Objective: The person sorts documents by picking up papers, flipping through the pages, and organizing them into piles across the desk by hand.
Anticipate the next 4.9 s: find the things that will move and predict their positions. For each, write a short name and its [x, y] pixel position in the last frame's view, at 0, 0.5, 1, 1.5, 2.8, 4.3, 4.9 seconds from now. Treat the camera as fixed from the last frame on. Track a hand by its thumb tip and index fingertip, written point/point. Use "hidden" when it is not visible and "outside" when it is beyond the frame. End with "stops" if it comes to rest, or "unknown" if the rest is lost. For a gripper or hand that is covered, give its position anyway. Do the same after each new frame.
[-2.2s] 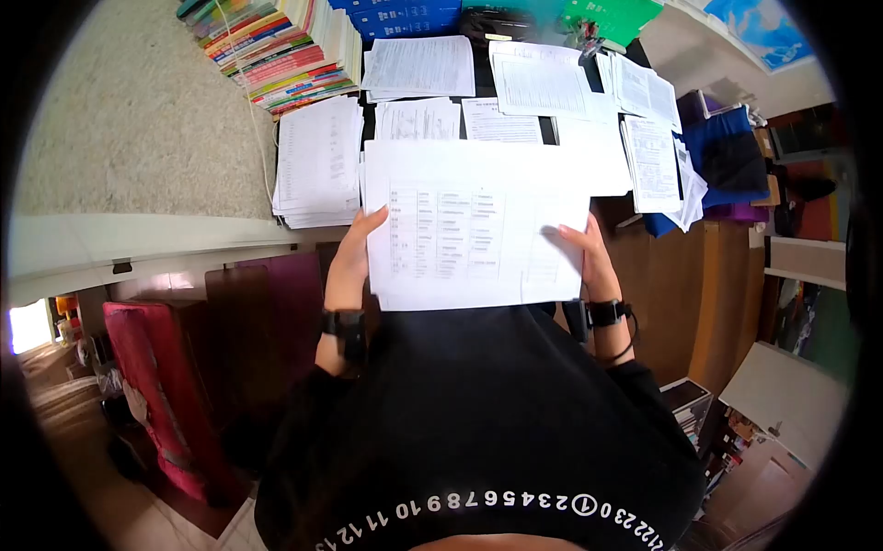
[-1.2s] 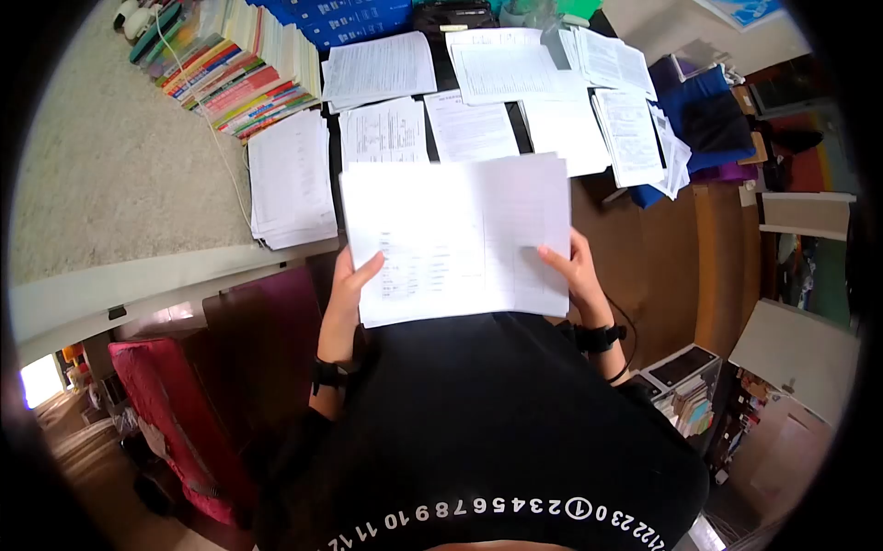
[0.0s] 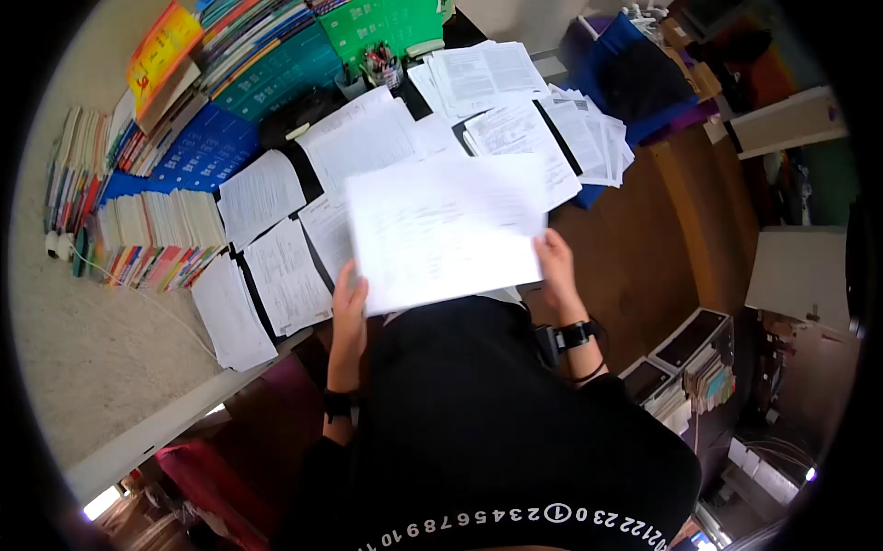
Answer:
white sheets with printed table: [446, 233] [615, 128] [589, 137] stops
folded white worksheets with handwriting: [232, 311] [232, 311] [232, 311] [224, 313] [223, 304] [286, 262] [275, 284]
left hand: [365, 277]/[364, 258] [422, 257]/[420, 250] [381, 329]/[378, 324] [247, 344]/[237, 340] [205, 334]/[206, 333] [215, 331]/[222, 322] [203, 355]/[209, 346]
right hand: [534, 239]/[529, 235] [625, 170]/[628, 166] [597, 200]/[597, 201] [550, 269]/[548, 268] [248, 308]/[246, 299] [276, 268]/[290, 253] [272, 281]/[281, 267]

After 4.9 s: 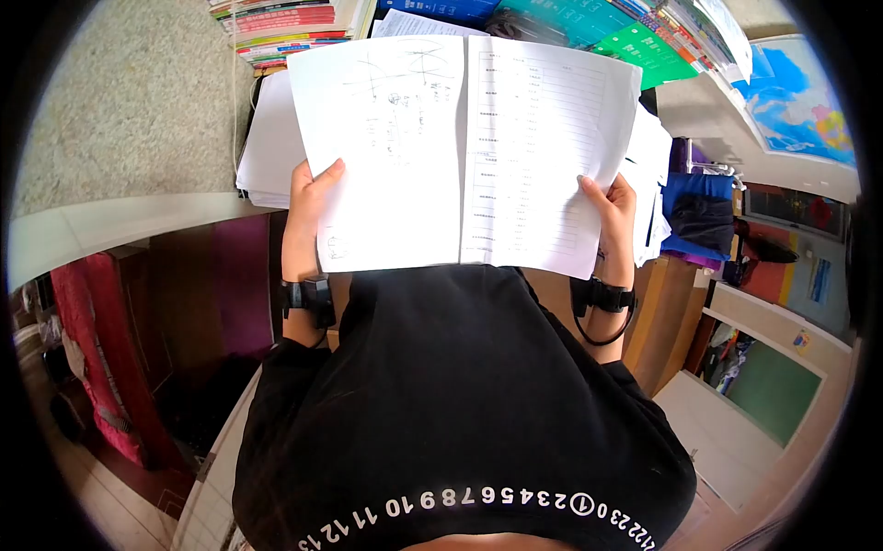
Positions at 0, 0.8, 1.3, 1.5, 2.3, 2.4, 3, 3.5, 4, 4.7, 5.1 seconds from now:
folded white worksheets with handwriting: [465, 154] [462, 153] [462, 151] [464, 137] [566, 88] [562, 92] [527, 103] [521, 95] [488, 129] [599, 145] [570, 162]
left hand: [343, 161]/[351, 156] [327, 157]/[335, 153] [329, 151]/[335, 147] [345, 141]/[349, 139] [440, 111]/[437, 109] [434, 99]/[426, 97] [398, 120]/[396, 116] [431, 129]/[434, 120] [436, 147]/[438, 139] [530, 161]/[539, 144] [496, 160]/[502, 164]
right hand: [583, 179]/[584, 173] [581, 188]/[575, 182] [561, 189]/[563, 188] [562, 170]/[568, 154] [570, 120]/[559, 110] [573, 133]/[556, 130] [587, 160]/[573, 157] [491, 196]/[492, 187] [470, 224]/[466, 212] [598, 169]/[572, 153] [605, 167]/[566, 155]

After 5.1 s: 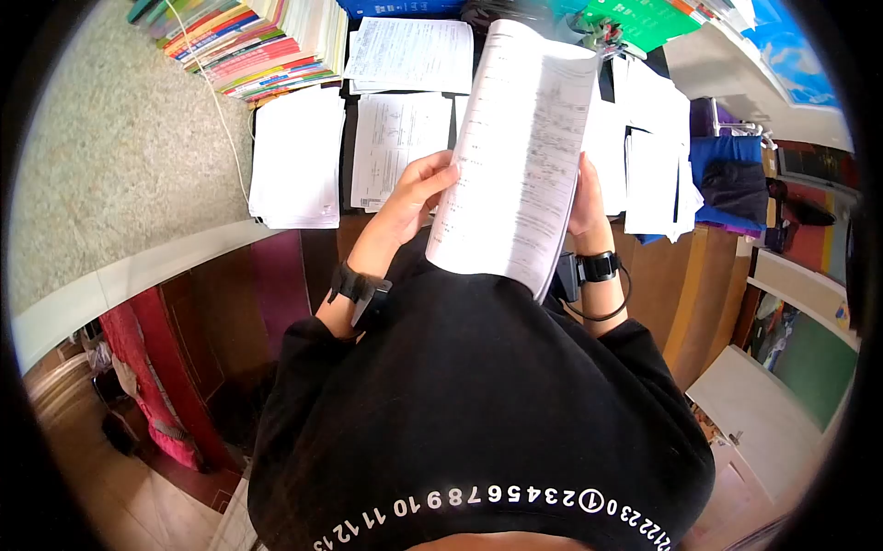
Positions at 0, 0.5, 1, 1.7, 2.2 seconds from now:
folded white worksheets with handwriting: [516, 158] [506, 151] [509, 140] [481, 104] [491, 122]
left hand: [455, 164]/[470, 164] [443, 164]/[432, 169] [442, 182]/[446, 190] [402, 163]/[416, 159] [409, 168]/[426, 159]
right hand: [582, 150]/[540, 142] [553, 166]/[549, 152] [561, 156]/[558, 140] [534, 188]/[509, 174] [547, 197]/[519, 162]

